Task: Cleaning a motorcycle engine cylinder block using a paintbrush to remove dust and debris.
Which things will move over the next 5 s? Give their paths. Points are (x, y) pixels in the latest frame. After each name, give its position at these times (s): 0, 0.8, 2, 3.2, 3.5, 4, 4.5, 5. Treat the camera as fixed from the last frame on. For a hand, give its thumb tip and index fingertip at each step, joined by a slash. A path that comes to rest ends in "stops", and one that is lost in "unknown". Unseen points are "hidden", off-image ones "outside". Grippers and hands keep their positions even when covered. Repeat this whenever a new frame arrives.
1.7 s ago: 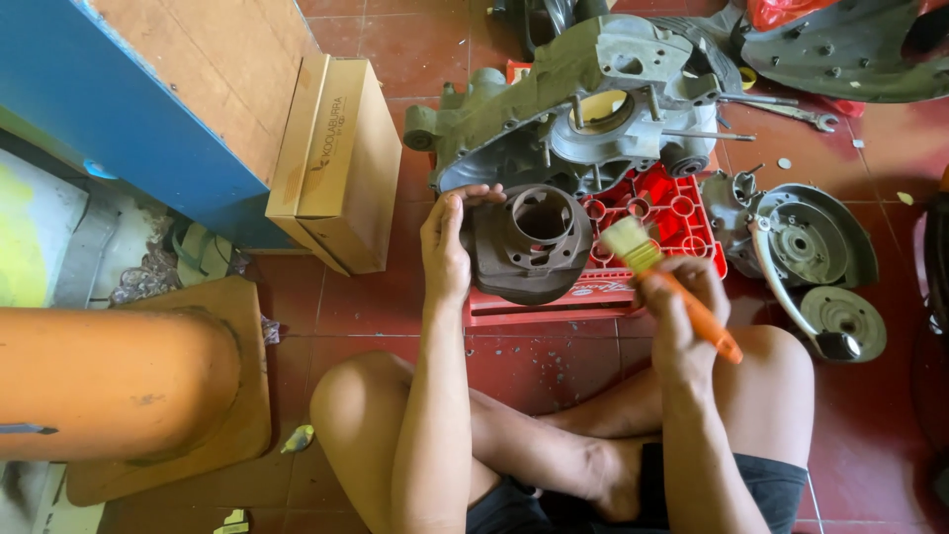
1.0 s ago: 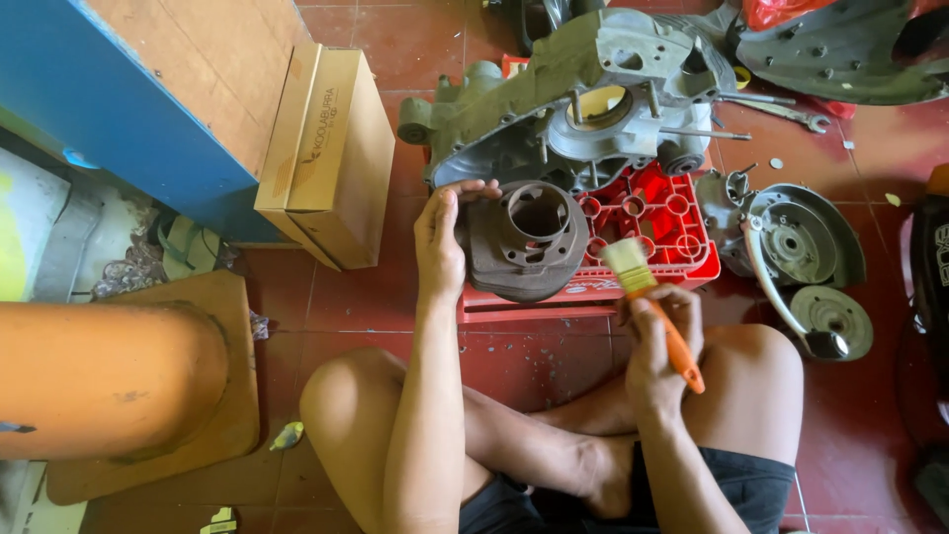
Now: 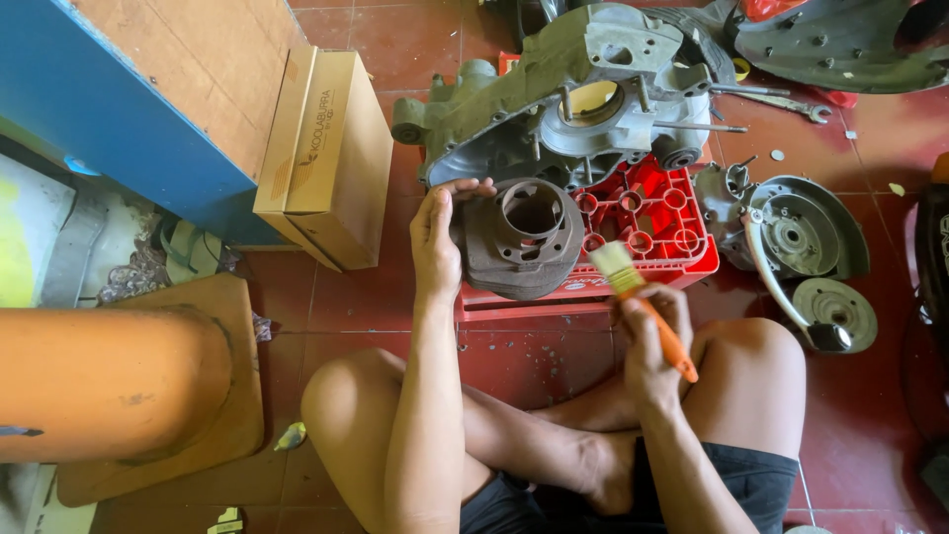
orange-handled paintbrush: (647, 311) (602, 344) (623, 336) (650, 293) (638, 285) (655, 296) (645, 269) (644, 291)
right hand: (633, 304)/(636, 294) (577, 347)/(577, 335) (591, 345)/(592, 331) (624, 285)/(627, 275) (618, 285)/(616, 273) (637, 300)/(634, 289) (630, 266)/(628, 257) (624, 285)/(624, 279)

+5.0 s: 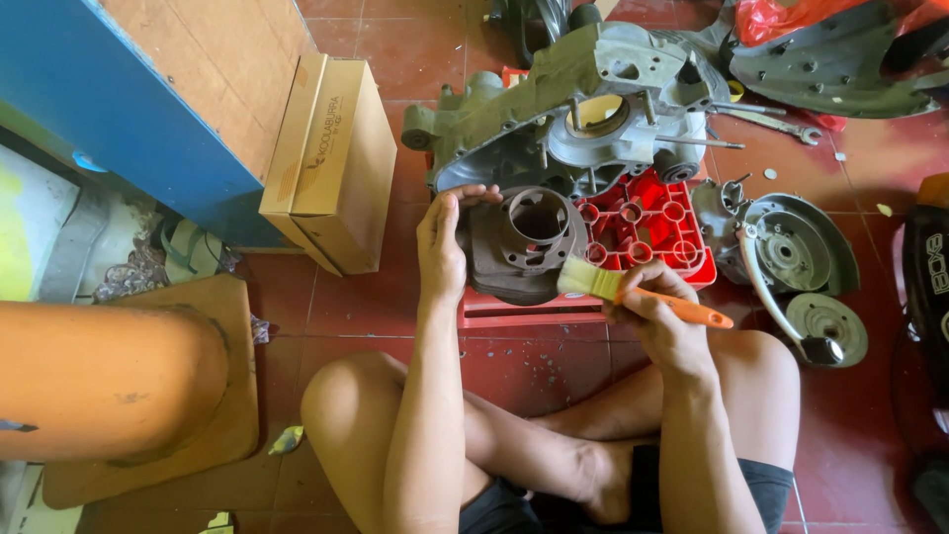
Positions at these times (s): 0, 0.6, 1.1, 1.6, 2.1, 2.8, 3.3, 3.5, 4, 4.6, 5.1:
orange-handled paintbrush: (645, 298) (495, 351) (578, 344) (647, 325) (642, 325) (591, 364) (610, 359) (618, 345) (622, 340) (591, 358) (613, 346)
right hand: (626, 292)/(626, 286) (469, 361)/(484, 331) (546, 343)/(573, 331) (625, 318)/(643, 313) (626, 323)/(637, 318) (567, 365)/(578, 364) (580, 363)/(590, 358) (587, 339)/(597, 331) (602, 332)/(607, 323) (566, 361)/(575, 358) (592, 340)/(599, 338)

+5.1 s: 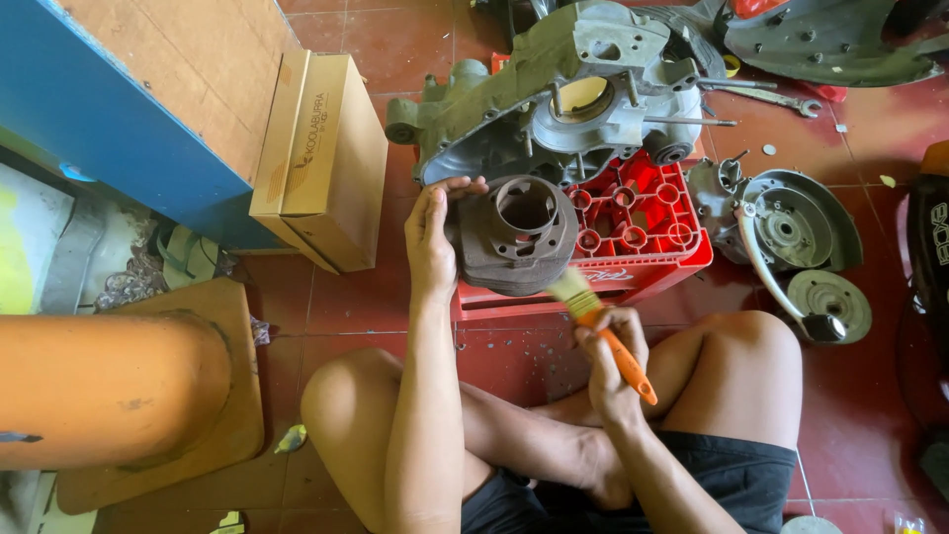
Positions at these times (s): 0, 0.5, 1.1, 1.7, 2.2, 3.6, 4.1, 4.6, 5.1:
orange-handled paintbrush: (605, 335) (573, 356) (639, 301) (623, 316) (594, 345) (621, 332) (618, 333) (607, 340) (652, 316)
left hand: (437, 190)/(471, 180) (437, 191)/(471, 181) (439, 190)/(472, 181) (437, 192)/(470, 182) (438, 191)/(471, 183) (435, 189)/(469, 181) (435, 190)/(469, 181) (434, 189)/(468, 181) (460, 197)/(476, 182)
right hand: (583, 330)/(591, 328) (547, 362)/(557, 357) (617, 301)/(625, 295) (594, 313)/(588, 316) (568, 339)/(557, 354) (613, 324)/(591, 334) (606, 324)/(585, 334) (591, 330)/(570, 342) (621, 294)/(602, 309)

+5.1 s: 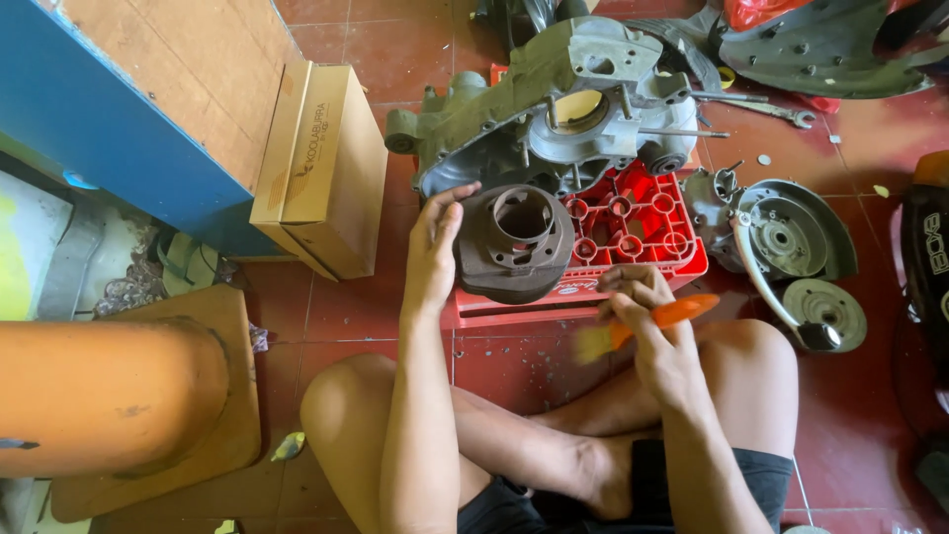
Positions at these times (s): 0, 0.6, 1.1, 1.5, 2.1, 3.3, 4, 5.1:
orange-handled paintbrush: (648, 323) (554, 306) (604, 268) (676, 282) (613, 315) (593, 372) (612, 323) (606, 349)
left hand: (457, 206)/(474, 190) (453, 225)/(459, 203) (477, 266)/(458, 239) (536, 257)/(506, 171) (549, 254)/(521, 192) (541, 255)/(513, 192) stops
right hand: (617, 302)/(599, 316) (495, 309)/(568, 258) (540, 283)/(565, 218) (698, 241)/(654, 237) (580, 294)/(589, 279) (574, 359)/(581, 338) (588, 306)/(592, 294) (582, 329)/(580, 321)

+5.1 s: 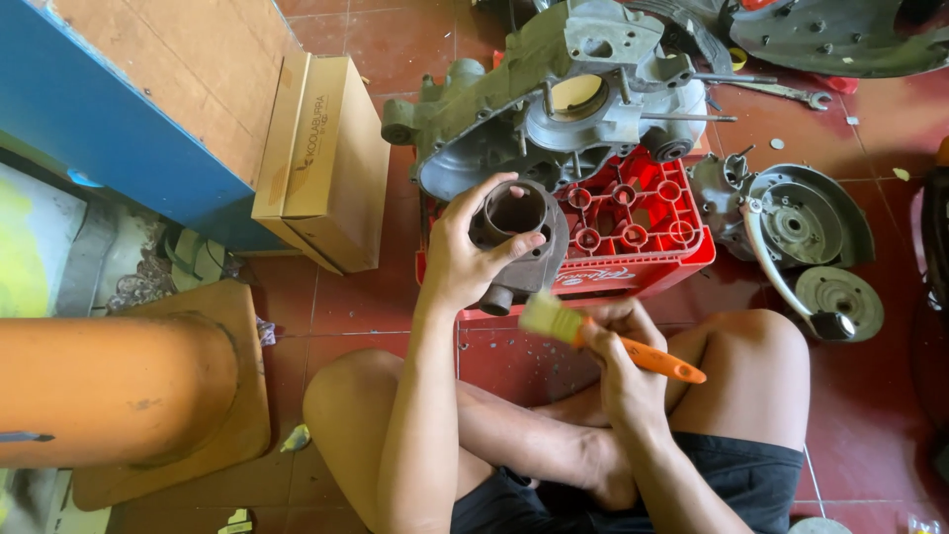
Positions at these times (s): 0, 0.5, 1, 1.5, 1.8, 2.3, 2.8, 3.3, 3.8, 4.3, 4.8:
orange-handled paintbrush: (612, 343) (641, 326) (631, 293) (616, 341) (637, 323) (633, 314) (658, 243) (654, 242) (616, 311) (604, 325) (591, 336)
right hand: (587, 322)/(586, 315) (626, 303)/(626, 291) (604, 273)/(601, 265) (583, 330)/(584, 316) (620, 298)/(610, 297) (614, 300)/(613, 303) (639, 227)/(630, 222) (631, 236)/(624, 226) (589, 303)/(584, 294) (583, 308)/(581, 303) (568, 326)/(566, 318)

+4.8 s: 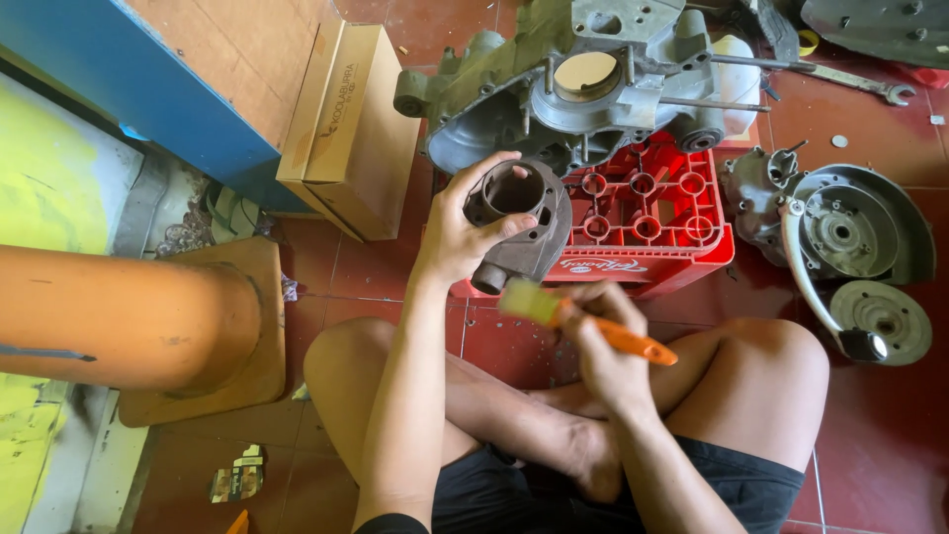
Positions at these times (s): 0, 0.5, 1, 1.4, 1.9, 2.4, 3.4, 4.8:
orange-handled paintbrush: (589, 325) (632, 313) (603, 329) (606, 329) (637, 306) (637, 305) (635, 321) (611, 310)
right hand: (566, 312)/(565, 304) (626, 294)/(626, 281) (577, 308)/(578, 302) (577, 311)/(578, 301) (621, 285)/(621, 281) (621, 286)/(620, 283) (618, 300)/(614, 291) (592, 297)/(589, 284)

